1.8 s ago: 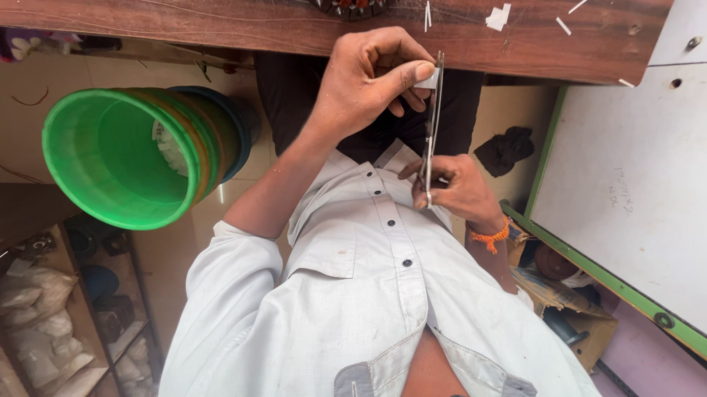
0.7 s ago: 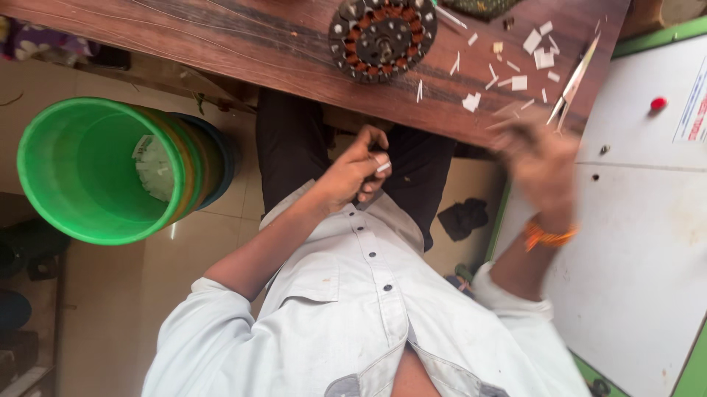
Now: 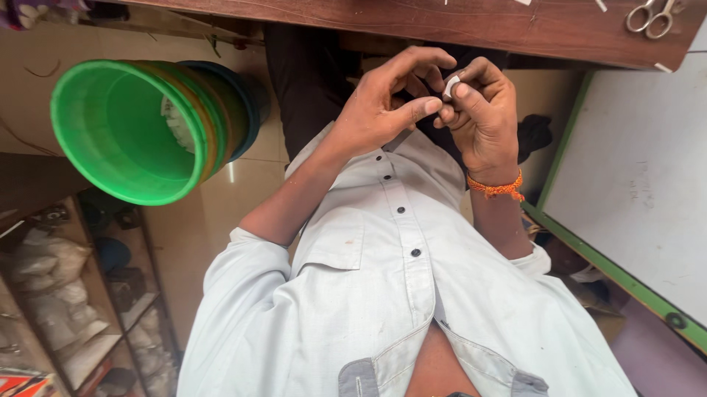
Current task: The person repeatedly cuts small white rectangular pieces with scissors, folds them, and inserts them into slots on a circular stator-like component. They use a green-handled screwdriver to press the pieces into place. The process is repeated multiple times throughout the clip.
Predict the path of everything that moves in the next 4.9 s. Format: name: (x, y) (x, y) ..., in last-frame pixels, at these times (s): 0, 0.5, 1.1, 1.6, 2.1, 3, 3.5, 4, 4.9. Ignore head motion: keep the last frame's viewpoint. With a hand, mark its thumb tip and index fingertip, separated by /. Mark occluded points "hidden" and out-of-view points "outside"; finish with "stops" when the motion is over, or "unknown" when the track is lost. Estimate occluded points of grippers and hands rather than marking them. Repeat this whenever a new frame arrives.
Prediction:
small white rectangular piece: (452, 86) (435, 104) (516, 29) outside outside outside hidden hidden outside
left hand: (437, 106)/(445, 68) (437, 106)/(430, 101) outside outside outside outside outside outside (450, 12)/outside
right hand: (461, 83)/(462, 80) (441, 100)/(443, 99) (515, 20)/(521, 17) outside outside outside outside outside outside

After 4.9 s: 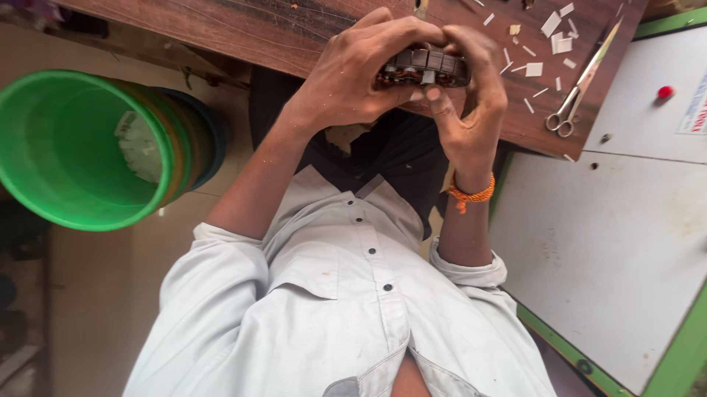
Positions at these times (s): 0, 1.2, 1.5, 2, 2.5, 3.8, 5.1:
round stator with copper windings: (423, 68) (402, 96) (407, 105) (403, 117) (400, 87) (421, 23) (425, 23)
left hand: (423, 97)/(433, 41) (408, 113)/(391, 80) (410, 120)/(399, 90) (401, 132)/(396, 104) (400, 113)/(384, 70) (428, 24)/outside (436, 26)/outside
right hand: (422, 82)/(458, 28) (402, 113)/(415, 72) (406, 121)/(414, 83) (403, 127)/(414, 103) (404, 97)/(420, 48) (413, 36)/(432, 12) (448, 48)/(448, 11)

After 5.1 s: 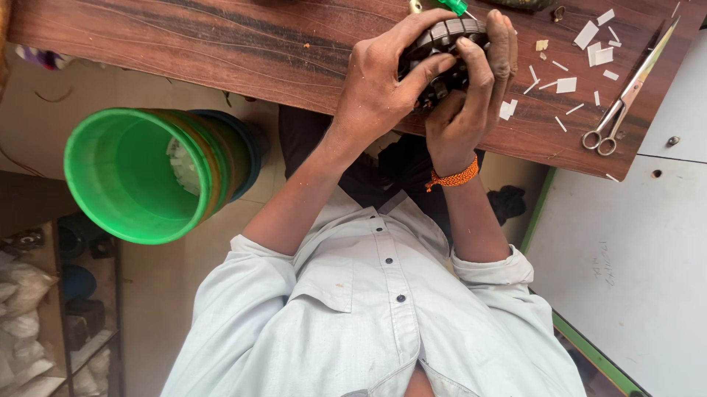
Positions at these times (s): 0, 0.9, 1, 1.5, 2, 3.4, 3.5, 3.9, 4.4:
round stator with copper windings: (442, 55) (437, 134) (432, 144) (433, 141) (423, 109) (426, 94) (425, 95) (414, 98) (409, 101)
green-handled screwdriver: (455, 7) hidden hidden hidden hidden hidden hidden (536, 129) (510, 125)
left hand: (452, 59)/(450, 10) (423, 157)/(440, 124) (424, 161)/(433, 125) (433, 156)/(420, 129) (417, 126)/(407, 90) (426, 107)/(417, 75) (424, 106)/(413, 77) (410, 115)/(397, 82) (405, 119)/(393, 88)
right hand: (468, 75)/(465, 42) (438, 151)/(467, 110) (434, 158)/(461, 126) (433, 147)/(452, 136) (426, 113)/(456, 87) unknown

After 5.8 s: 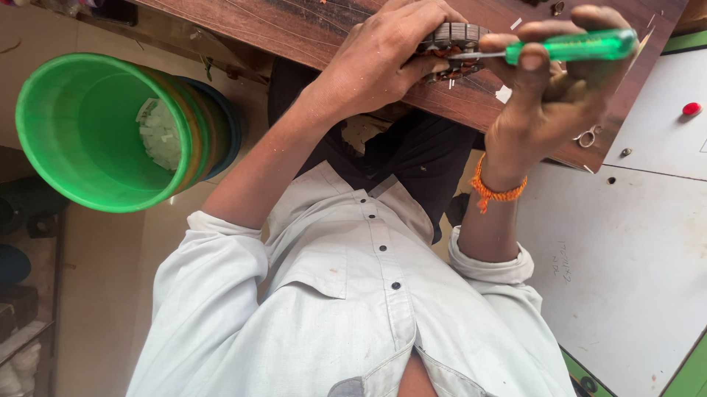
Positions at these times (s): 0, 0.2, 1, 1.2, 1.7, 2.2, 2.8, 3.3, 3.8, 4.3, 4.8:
round stator with copper windings: (451, 46) (454, 48) (461, 48) (455, 60) (437, 63) (443, 63) (448, 64) (438, 71) (442, 96) (456, 98) (451, 74)
green-handled screwdriver: (547, 50) (551, 30) (523, 81) (580, 64) (519, 84) (511, 84) (585, 52) hidden hidden hidden hidden
left hand: (446, 64)/(459, 26) (448, 63)/(459, 27) (457, 65)/(467, 36) (450, 76)/(467, 43) (435, 81)/(461, 46) (445, 83)/(469, 40) (433, 79)/(452, 38) (424, 81)/(448, 48) (418, 102)/(453, 75) (432, 87)/(454, 74) (420, 69)/(452, 45)
right hand: (532, 52)/(590, 18) (527, 33)/outside (502, 77)/(544, 53) (564, 61)/(626, 29) (520, 80)/(570, 59) (506, 74)/(549, 56) (594, 26)/(627, 18) (508, 77)/(515, 37) (444, 107)/(459, 77) (464, 101)/(475, 81) (462, 82)/(476, 60)

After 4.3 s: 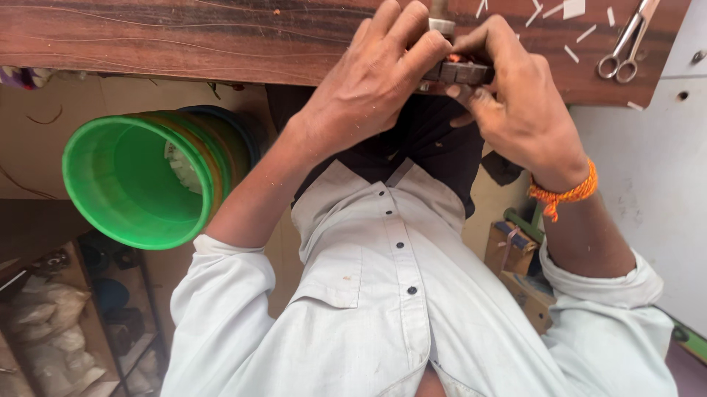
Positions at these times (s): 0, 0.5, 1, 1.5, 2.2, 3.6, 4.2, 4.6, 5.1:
steel scissors: (637, 28) (637, 28) (637, 28) (637, 28) (637, 28) outside (601, 69) (499, 136) (472, 143)
round stator with copper windings: (451, 71) (438, 46) (422, 33) outside outside stops
small white rectangular piece: hidden hidden (569, 15) (564, 7) (491, 112) (427, 143) (448, 134) (478, 115) (456, 104)
left hand: (418, 69)/(435, 53) (401, 52)/(427, 20) (390, 39)/(401, 7) outside (470, 135)/(480, 118) (434, 149)/(432, 143) (446, 138)/(452, 130) (471, 111)/(477, 98) (455, 99)/(457, 91)
right hand: (455, 78)/(462, 52) (449, 56)/(459, 29) (553, 27)/(569, 9) (573, 13)/outside (494, 114)/(499, 110) (611, 51)/(637, 48) (572, 124)/(618, 77) (458, 206)/(454, 164) (439, 221)/(429, 172)

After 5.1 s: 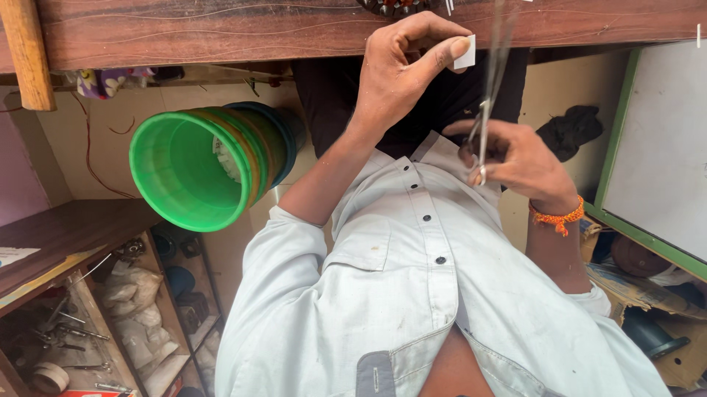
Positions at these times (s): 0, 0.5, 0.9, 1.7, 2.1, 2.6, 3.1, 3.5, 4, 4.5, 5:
steel scissors: (488, 94) (469, 103) (468, 99) (542, 47) (533, 52) (519, 62) (654, 36) (607, 32) (491, 106) (483, 98) (492, 106)
small white rectangular piece: (465, 52) (460, 61) (458, 58) (459, 77) (459, 86) (465, 72) (471, 56) (478, 42) (474, 54) (469, 46) (473, 55)
left hand: (463, 46)/(467, 39) (463, 52)/(461, 53) (462, 45)/(460, 48) (461, 104)/(461, 88) (460, 96)/(461, 85) (447, 88)/(454, 80) (432, 47)/(434, 42) (468, 46)/(472, 15) (470, 48)/(474, 39) (467, 39)/(468, 37) (473, 45)/(474, 46)
right hand: (462, 182)/(451, 134) (455, 185)/(447, 142) (459, 177)/(449, 151) (472, 100)/(482, 68) (467, 89)/(475, 67) (458, 77)/(463, 58) (521, 57)/(537, 38) (497, 101)/(505, 70) (465, 197)/(447, 144) (465, 182)/(457, 151) (474, 183)/(468, 172)

